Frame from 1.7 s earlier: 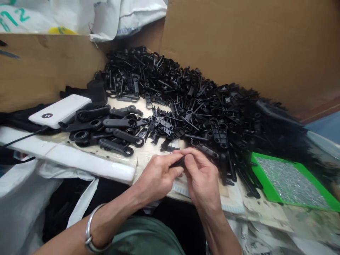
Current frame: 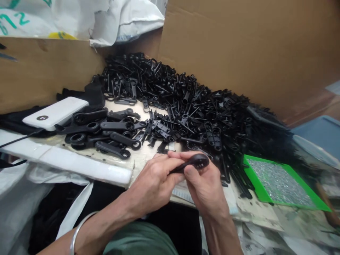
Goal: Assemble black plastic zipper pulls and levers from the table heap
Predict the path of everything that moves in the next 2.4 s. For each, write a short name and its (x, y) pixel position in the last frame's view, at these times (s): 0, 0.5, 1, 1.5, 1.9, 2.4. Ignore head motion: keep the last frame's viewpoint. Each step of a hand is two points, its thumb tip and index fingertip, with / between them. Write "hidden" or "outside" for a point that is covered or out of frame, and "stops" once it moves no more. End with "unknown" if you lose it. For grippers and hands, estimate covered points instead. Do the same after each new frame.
black plastic lever with ring end: (190, 164) (188, 161) (190, 166) (185, 169) (135, 130) hidden
left hand: (186, 173)/(193, 166) (187, 174)/(196, 156) (185, 174)/(196, 165) (181, 178)/(192, 164) (131, 148)/(134, 121) (114, 117)/(118, 109)
right hand: (184, 163)/(181, 153) (195, 159)/(185, 154) (184, 165)/(186, 161) (176, 168)/(181, 165) (191, 156)/(192, 153) (181, 134)/(174, 136)

